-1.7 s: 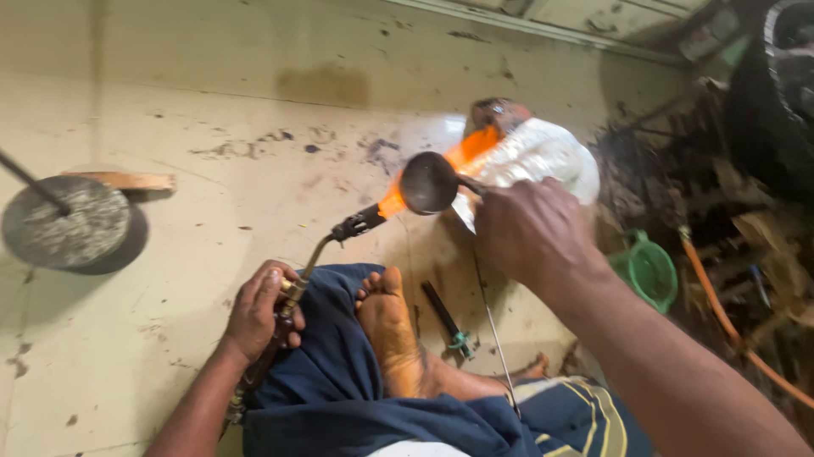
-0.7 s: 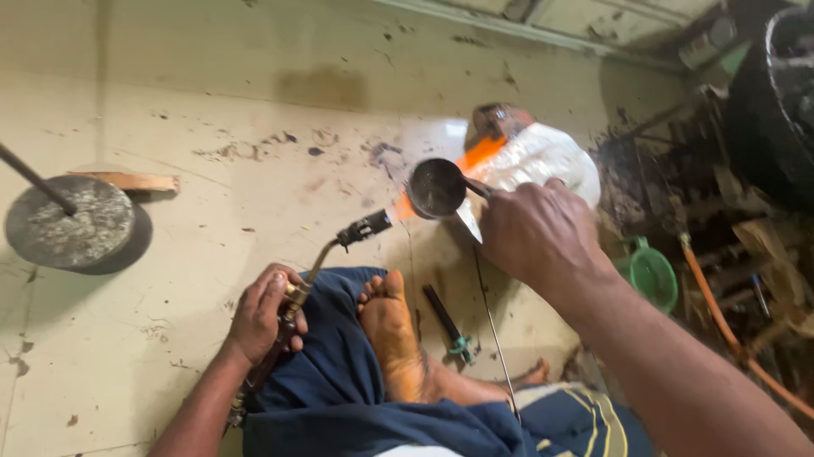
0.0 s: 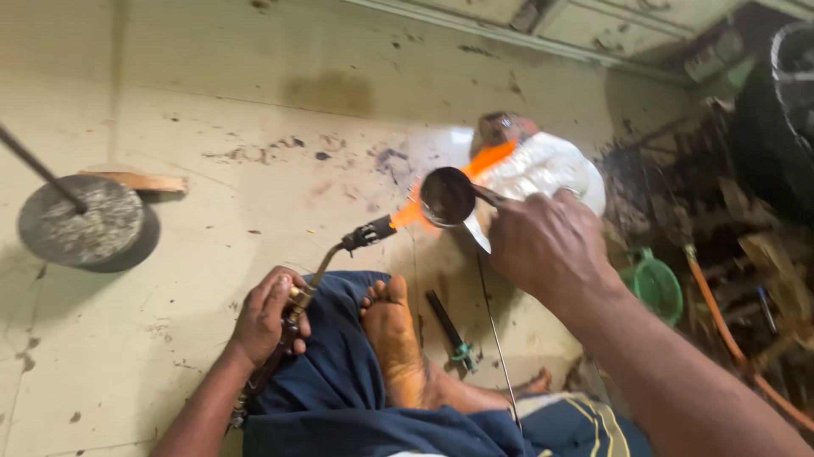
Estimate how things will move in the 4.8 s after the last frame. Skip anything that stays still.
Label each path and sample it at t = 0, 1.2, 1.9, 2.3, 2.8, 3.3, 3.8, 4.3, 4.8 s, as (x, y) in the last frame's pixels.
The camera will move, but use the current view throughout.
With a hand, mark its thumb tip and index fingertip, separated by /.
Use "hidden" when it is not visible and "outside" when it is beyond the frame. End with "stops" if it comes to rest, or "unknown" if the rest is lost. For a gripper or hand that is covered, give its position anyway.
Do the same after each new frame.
right hand: (505, 229)/(513, 240) (497, 217)/(522, 232) (496, 215)/(511, 227) (501, 226)/(518, 238) (504, 218)/(524, 231) (503, 219)/(522, 230) (503, 225)/(525, 234) stops

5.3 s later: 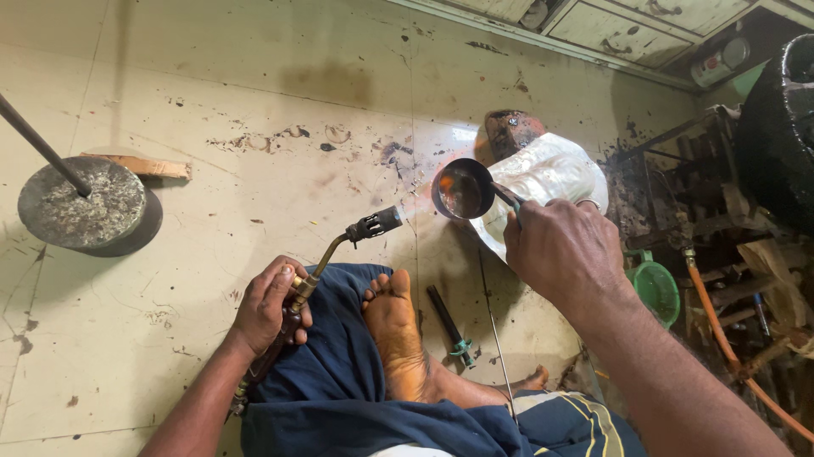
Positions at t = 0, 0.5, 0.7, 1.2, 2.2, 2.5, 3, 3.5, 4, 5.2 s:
teal-handled pliers: (511, 198) (512, 198) (512, 198) (512, 201) (513, 201) (512, 199) (512, 201) (511, 202) (509, 203) (517, 217)

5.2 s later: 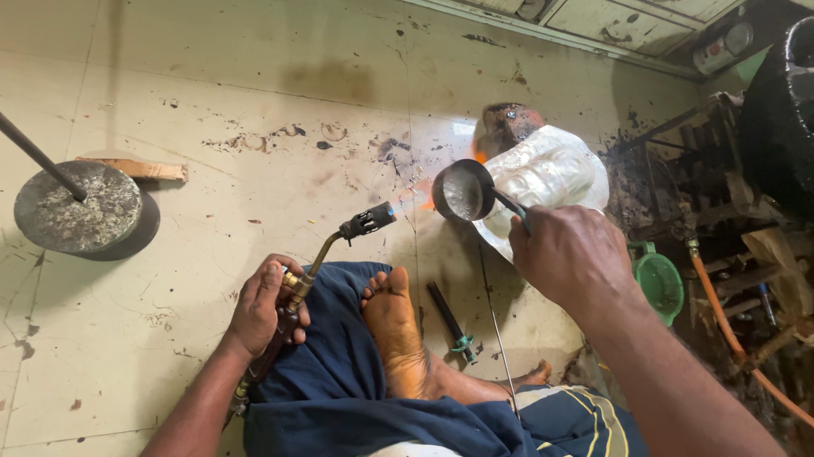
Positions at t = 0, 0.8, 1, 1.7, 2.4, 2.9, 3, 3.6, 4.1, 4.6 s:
brass gas torch with brown handle: (300, 286) (311, 288) (293, 286) (286, 276) (295, 279) (307, 288) (307, 284) (303, 284) (298, 282) (296, 280)
small dark metal cup: (463, 190) (537, 322) (529, 317) (492, 307) stops
teal-handled pliers: (516, 209) (571, 339) (562, 333) (537, 341) stops
long metal tweezers: hidden (643, 395) (643, 395) hidden hidden (624, 340) (590, 336) (532, 312) stops
left hand: (273, 261)/(300, 276) (299, 266)/(310, 278) (282, 264)/(298, 282) (272, 297)/(274, 268) (284, 283)/(295, 274) (299, 293)/(312, 278) (297, 291)/(310, 275) (292, 291)/(304, 278) (288, 286)/(298, 277) (284, 286)/(295, 276)
right hand: (516, 221)/(537, 239) (568, 350)/(574, 363) (561, 350)/(562, 358) (584, 358)/(584, 349) (577, 375)/(579, 362) (617, 350)/(621, 336) (589, 350)/(588, 335) (525, 319)/(515, 317) (532, 319)/(523, 320) (534, 321)/(528, 323)

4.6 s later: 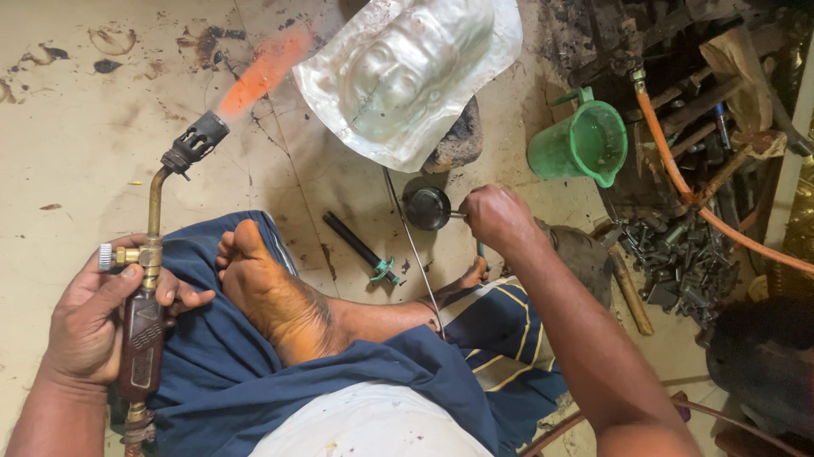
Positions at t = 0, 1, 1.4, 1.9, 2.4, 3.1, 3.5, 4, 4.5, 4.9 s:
brass gas torch with brown handle: (151, 255) (163, 253) (166, 252) stops
long metal tweezers: (471, 215) (502, 191) (393, 124) (388, 127) (386, 124) (378, 129) (376, 132) (379, 128) (377, 129) (366, 114)
left hand: (134, 269)/(151, 250) (148, 267)/(165, 242) (150, 269)/(169, 240) (155, 269)/(177, 239) stops
right hand: (474, 219)/(469, 221) (513, 203)/(505, 190) (426, 139)/(401, 114) (423, 140)/(421, 134) (414, 124)/(416, 117) (398, 125)/(409, 124) (407, 130)/(403, 126) (411, 132)/(407, 124) (410, 131)/(399, 125) (381, 109)/(394, 113)

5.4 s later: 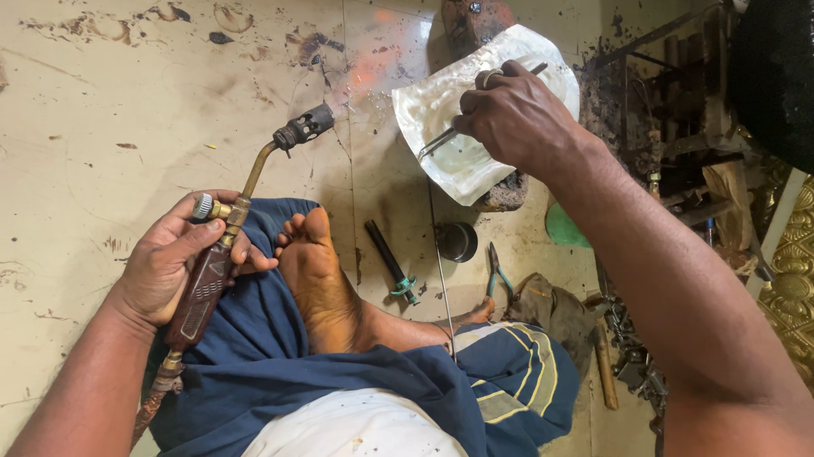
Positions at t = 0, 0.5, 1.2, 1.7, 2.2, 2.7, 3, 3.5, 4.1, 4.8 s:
brass gas torch with brown handle: (238, 215) (236, 212) (239, 214) (273, 253) (365, 261) (365, 270) (367, 266) (369, 262) (362, 260) (378, 268)
long metal tweezers: (481, 113) (498, 108) (495, 120) (526, 295) (521, 277) stops
left hand: (218, 225)/(241, 200) (217, 222)/(241, 198) (219, 222)/(243, 197) (276, 253)/(281, 221) (388, 258)/(381, 252) (389, 262)/(354, 254) (393, 238)/(356, 249) (389, 235)/(357, 248) (356, 337)/(349, 297) (353, 339)/(353, 307)
right hand: (461, 122)/(469, 130) (481, 124)/(494, 129) (483, 132)/(484, 133) (530, 303)/(535, 290) (335, 385)/(375, 279) (308, 408)/(363, 283) (307, 404)/(366, 288) (310, 407)/(360, 283) (318, 401)/(366, 274) (352, 285)/(373, 251)

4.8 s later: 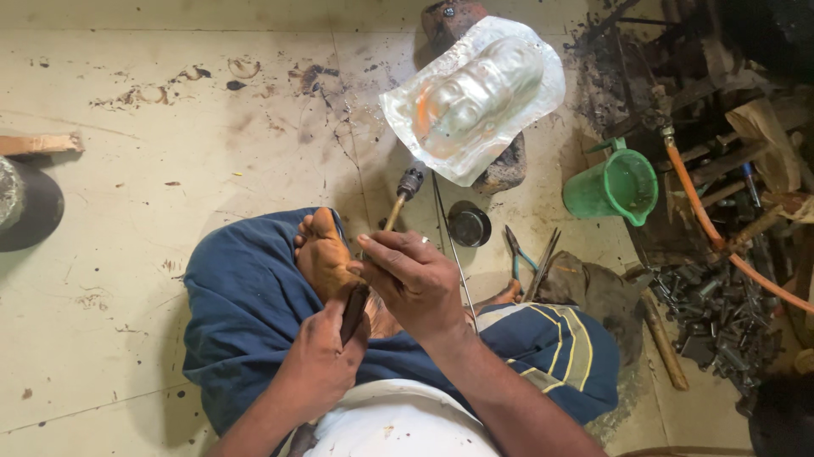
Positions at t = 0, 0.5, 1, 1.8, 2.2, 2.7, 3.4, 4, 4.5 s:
brass gas torch with brown handle: (374, 254) (371, 255) (369, 257) (363, 257) (357, 251) (345, 251) stops
long thin metal rod: (452, 249) (452, 249) (452, 249) (452, 249) (452, 261) (454, 272) (485, 215) stops
left hand: (365, 322)/(362, 294) (358, 327)/(355, 306) (360, 321)/(358, 292) (357, 314)/(349, 300) (356, 312)/(350, 309) (350, 311)/(344, 304) (351, 307)/(351, 293) stops
right hand: (351, 268)/(360, 235) (356, 262)/(356, 234) (354, 261)/(354, 234) (399, 266)/(418, 227) (459, 289)/(468, 274) (504, 342)/(499, 327) (544, 283)/(539, 264) (540, 277)/(535, 259) (538, 275)/(534, 258)

